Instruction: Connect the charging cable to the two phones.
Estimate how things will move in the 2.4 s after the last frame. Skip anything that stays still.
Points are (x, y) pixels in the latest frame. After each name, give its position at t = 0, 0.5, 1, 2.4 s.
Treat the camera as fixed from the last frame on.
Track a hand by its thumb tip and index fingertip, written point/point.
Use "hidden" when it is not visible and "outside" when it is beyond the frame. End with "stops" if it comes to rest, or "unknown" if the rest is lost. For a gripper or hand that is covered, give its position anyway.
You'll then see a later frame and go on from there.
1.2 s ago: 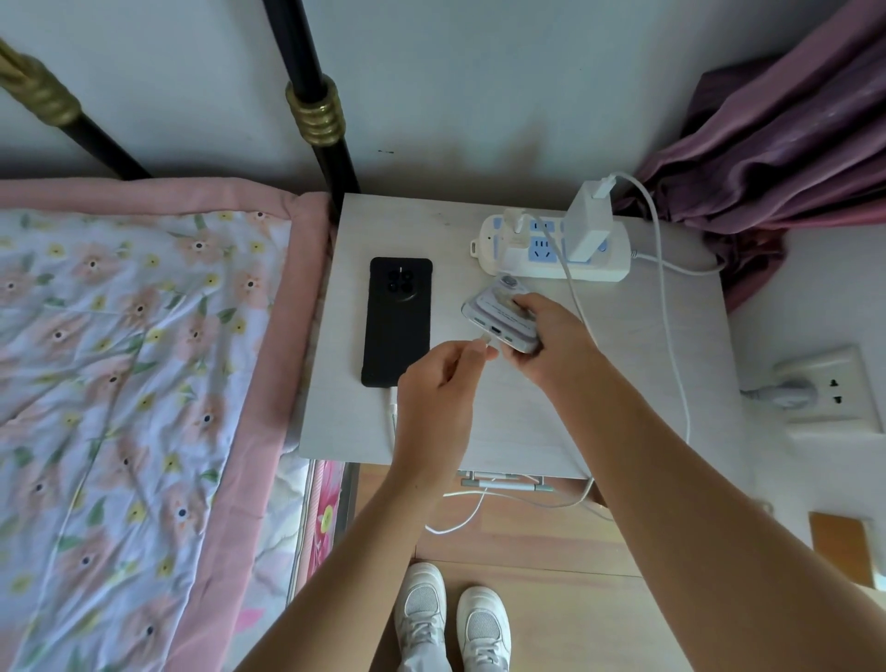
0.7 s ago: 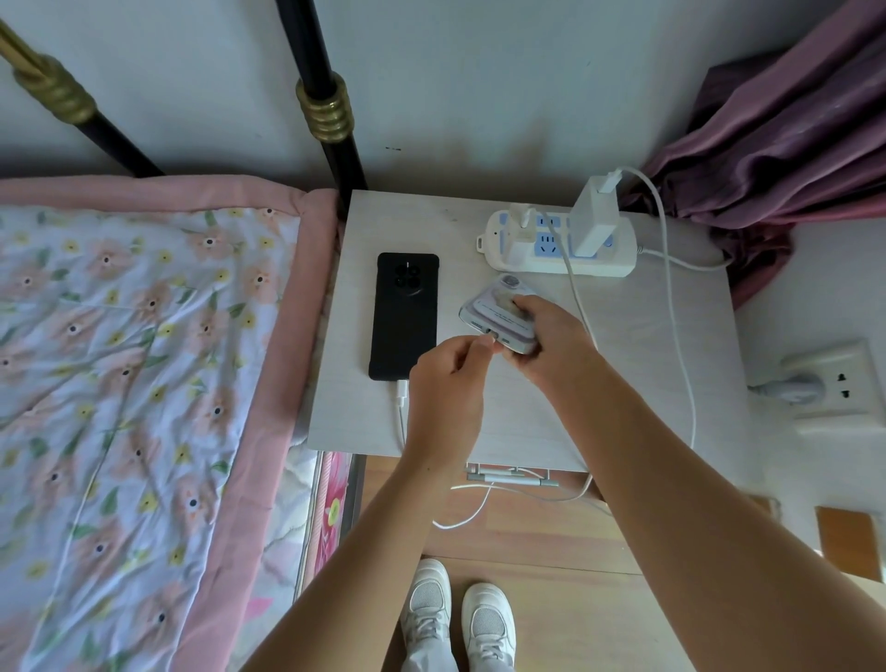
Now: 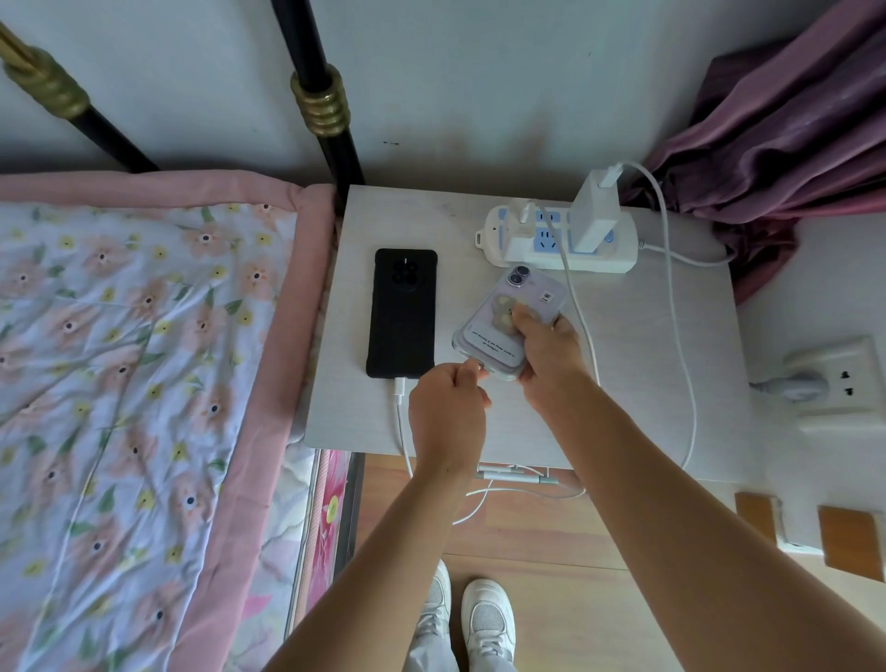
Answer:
left hand: (462, 359)/(486, 374) (461, 362)/(488, 371) (472, 372)/(487, 388) (519, 378)/(474, 320)
right hand: (509, 312)/(517, 305) (513, 316)/(521, 312) (504, 317)/(518, 309) (492, 324)/(506, 312)

